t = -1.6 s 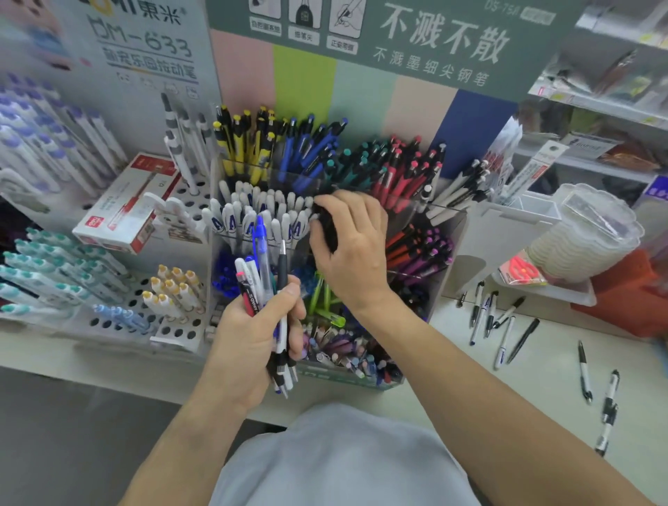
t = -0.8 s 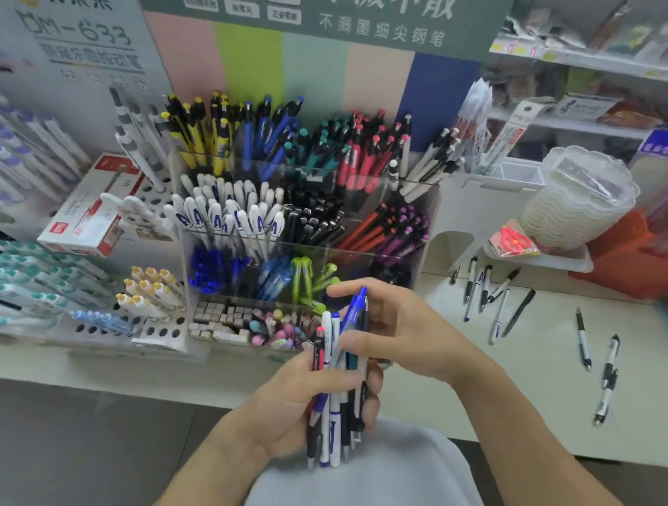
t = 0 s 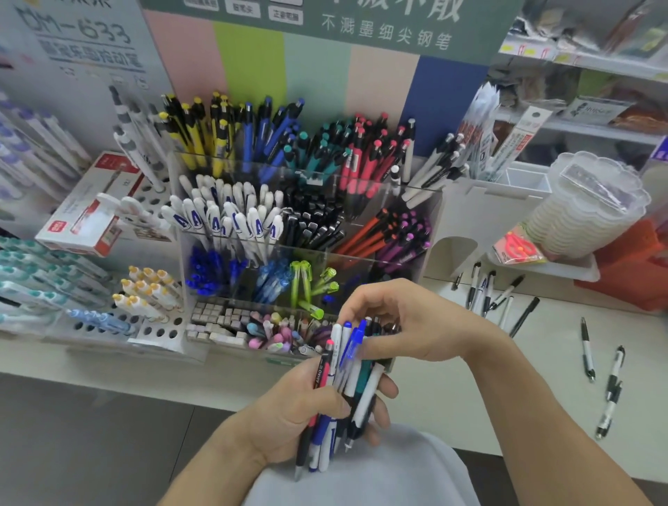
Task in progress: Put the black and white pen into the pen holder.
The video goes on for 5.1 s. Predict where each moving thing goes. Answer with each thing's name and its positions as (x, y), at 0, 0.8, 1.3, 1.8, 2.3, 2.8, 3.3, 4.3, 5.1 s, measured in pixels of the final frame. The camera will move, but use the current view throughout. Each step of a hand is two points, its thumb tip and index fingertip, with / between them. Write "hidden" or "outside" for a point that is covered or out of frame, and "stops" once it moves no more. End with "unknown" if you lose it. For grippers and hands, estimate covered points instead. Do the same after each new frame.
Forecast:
pink and black pen: (314, 407) (324, 402) (316, 400) (315, 399) (283, 377) (239, 330) (229, 322) (175, 285) (230, 351)
translucent blue pen: (342, 367) (363, 375) (357, 374) (356, 374) (286, 308) (222, 283) (223, 290) (149, 259) (224, 281)
teal and black pen: (360, 381) (380, 392) (370, 391) (365, 386) (307, 303) (242, 279) (255, 293) (176, 245) (255, 287)
white pen with blue trim: (330, 376) (361, 351) (355, 346) (353, 345) (409, 249) (401, 274) (289, 363) (246, 221) hidden
white pen with blue trim: (336, 381) hidden hidden hidden (382, 266) (301, 324) (280, 369) (236, 229) hidden
black and white pen: (368, 394) (375, 414) (372, 410) (366, 402) (294, 364) (252, 307) (258, 316) (201, 293) (258, 309)
left hand: (354, 405)/(385, 367) (374, 410)/(381, 410) (363, 415)/(371, 413) (364, 413)/(367, 408) (329, 331)/(325, 338) (281, 289)/(275, 329) (290, 329)/(278, 330) (189, 247)/(216, 271) (262, 283)/(287, 285)
right hand: (353, 350)/(341, 328) (381, 315)/(374, 313) (371, 325)/(368, 319) (365, 329)/(355, 319) (448, 273)/(453, 259) (440, 276)/(439, 273) (270, 310)/(273, 297) (257, 212)/(254, 209) (262, 206)/(256, 198)

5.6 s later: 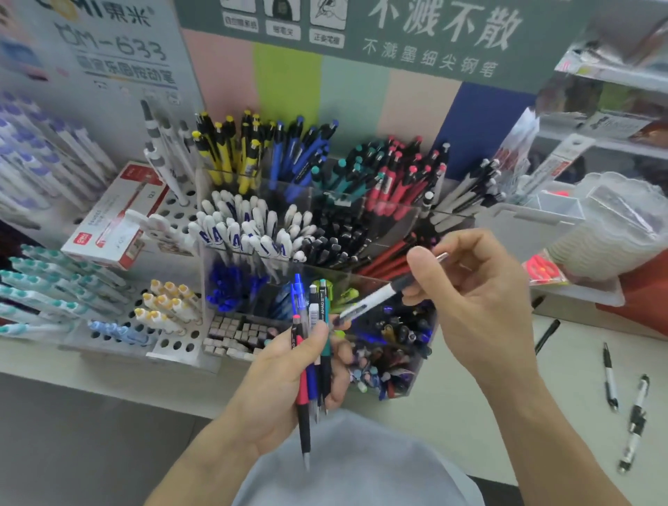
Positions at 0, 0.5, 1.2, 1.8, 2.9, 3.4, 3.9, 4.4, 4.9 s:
pink and black pen: (302, 388) (324, 379) (339, 394) (358, 385) (339, 374) (338, 370) (352, 379) (306, 355) (282, 351)
translucent blue pen: (303, 318) (335, 306) (363, 320) (385, 326) (348, 301) (347, 298) (375, 312) (326, 302) (290, 276)
teal and black pen: (326, 339) (353, 323) (396, 330) hidden (361, 305) (360, 301) (387, 316) (425, 266) (349, 165)
black and white pen: (384, 293) (362, 318) (378, 367) (404, 338) (456, 196) (454, 200) hidden hidden hidden
left hand: (330, 327)/(354, 328) (380, 333)/(372, 349) (389, 344)/(380, 357) (394, 342)/(407, 323) (359, 316)/(380, 325) (360, 314)/(379, 323) (391, 327)/(399, 341) (338, 306)/(352, 314) (305, 297)/(332, 296)
right hand: (416, 250)/(432, 258) (367, 370)/(386, 360) (393, 339)/(390, 316) (397, 326)/(400, 293) (431, 196)/(457, 143) (464, 169)/(474, 162) (389, 293)/(397, 266) (457, 244)/(483, 227) (364, 140)/(374, 125)

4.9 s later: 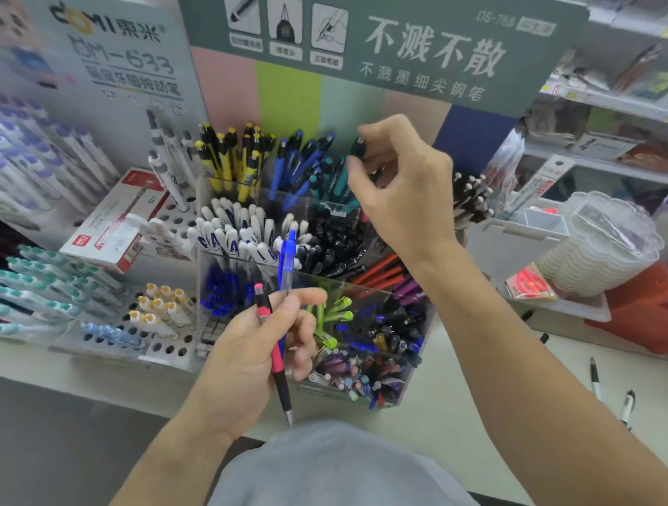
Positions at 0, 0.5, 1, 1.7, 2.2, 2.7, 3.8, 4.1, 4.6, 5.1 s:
pink and black pen: (274, 355) (272, 351) (270, 351) (232, 316) (193, 316) (222, 292) (467, 216) (415, 197) (376, 194) hidden
translucent blue pen: (285, 282) (286, 280) (288, 277) (316, 255) (219, 289) hidden hidden hidden hidden hidden
left hand: (299, 303)/(325, 303) (301, 301)/(317, 311) (297, 310)/(319, 304) (243, 291)/(266, 289) (203, 309)/(200, 291) (225, 300)/(230, 275) (289, 251)/(293, 231) (366, 198)/(387, 160) (356, 179)/(359, 155) (445, 232)/(453, 216)
right hand: (360, 154)/(369, 141) (339, 171)/(371, 154) (341, 149)/(346, 146) (341, 246)/(344, 232) (229, 290)/(235, 283) (239, 282)/(234, 273) (506, 208)/(555, 196) (439, 173)/(456, 152) (400, 173)/(401, 155) (524, 295)/(531, 291)

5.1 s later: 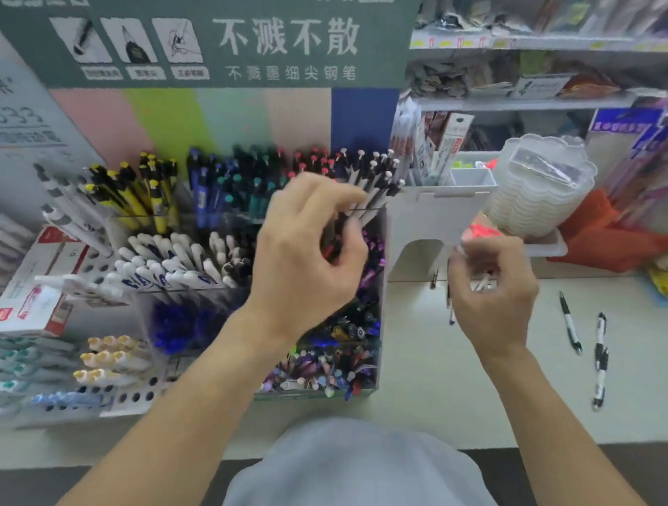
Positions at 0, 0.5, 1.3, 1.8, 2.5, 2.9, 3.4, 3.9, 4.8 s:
bunch of assorted pens: (464, 287) (464, 287) (470, 280) (472, 283) (491, 303) (497, 319) (478, 341) (468, 349) (415, 377)
black and white pen: (570, 322) (570, 322) (570, 322) (570, 322) (570, 322) (570, 322) (497, 334) hidden hidden
black and white pen: (600, 338) (600, 338) (600, 338) (600, 338) (600, 338) (599, 338) (498, 336) hidden hidden
black and white pen: (600, 380) (600, 380) (600, 380) (600, 380) (601, 378) (620, 340) (515, 335) hidden hidden
bunch of black and white pens: hidden hidden hidden hidden hidden hidden hidden (486, 355) (438, 362)
left hand: (349, 216)/(354, 199) (455, 309)/(446, 304) (449, 306)/(439, 289) (484, 287)/(455, 299) (481, 320)/(474, 317) (506, 318)/(504, 319) (494, 331)/(488, 342) (492, 346)/(490, 354) (436, 362)/(431, 349)
right hand: (460, 254)/(464, 249) (465, 323)/(479, 310) (479, 268)/(501, 268) (476, 306)/(472, 297) (599, 377)/(605, 376) (604, 321)/(612, 341) (501, 331)/(496, 342) (486, 347)/(476, 345) (455, 368)/(453, 357)

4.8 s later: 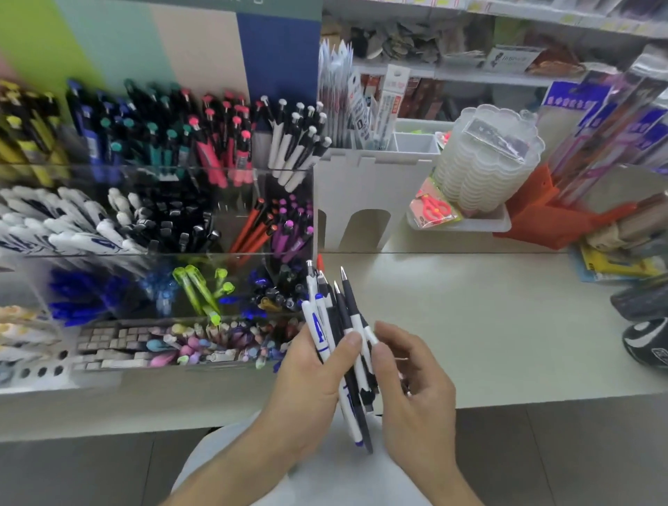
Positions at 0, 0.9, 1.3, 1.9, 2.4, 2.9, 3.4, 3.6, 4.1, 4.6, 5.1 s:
bunch of assorted pens: (336, 349) (342, 357) (352, 363) (347, 375) (303, 337) (311, 373) (314, 375) (306, 366) (310, 363) (302, 367) (296, 376)
bunch of black and white pens: (360, 334) (381, 348) (413, 313) (396, 321) (458, 265) (382, 386) (356, 373) (344, 344) (388, 313) (404, 283) (360, 357)
left hand: (357, 334)/(358, 321) (367, 340)/(369, 343) (376, 334)/(374, 341) (379, 375)/(366, 381) (345, 342)/(315, 361) (332, 347)/(348, 368) (351, 367)/(344, 381) (337, 345)/(341, 361) (337, 347)/(338, 353) (331, 350)/(339, 354) (338, 358)/(320, 383)
right hand: (373, 340)/(373, 330) (371, 360)/(364, 335) (421, 326)/(408, 326) (391, 335)/(377, 326) (468, 271)/(457, 270) (392, 382)/(377, 383) (357, 370)/(351, 352) (330, 335)/(331, 337) (355, 301)/(365, 313) (375, 271)/(369, 276) (340, 332)/(339, 331)

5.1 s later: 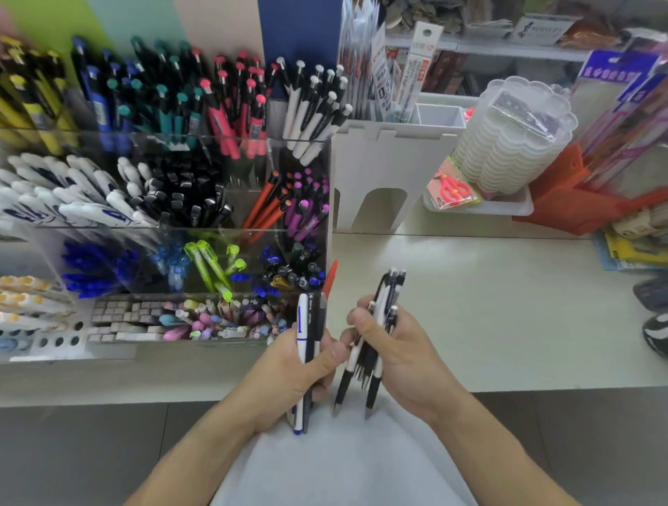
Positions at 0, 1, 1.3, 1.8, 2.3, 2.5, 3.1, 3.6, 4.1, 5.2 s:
bunch of assorted pens: (308, 355) (239, 334) (185, 339) (188, 243) (176, 214) (177, 213) (209, 245) (207, 260) (215, 272) (242, 356)
bunch of black and white pens: (374, 339) (317, 262) (279, 249) (293, 159) (344, 80) (345, 44) (301, 93) (283, 115) stops
left hand: (352, 339)/(332, 363) (275, 306)/(284, 342) (224, 310)/(239, 330) (244, 222)/(227, 271) (218, 179)/(242, 216) (224, 182)/(220, 239) (255, 228)/(244, 268) (251, 240)/(242, 283) (260, 242)/(253, 285) (259, 324)/(292, 320)
right hand: (354, 313)/(352, 312) (283, 248)/(274, 285) (222, 265)/(226, 268) (258, 154)/(264, 107) (327, 53)/(318, 81) (316, 24)/(330, 59) (280, 83)/(284, 43) (275, 66)/(282, 65) (296, 98)/(290, 55) (247, 318)/(244, 294)

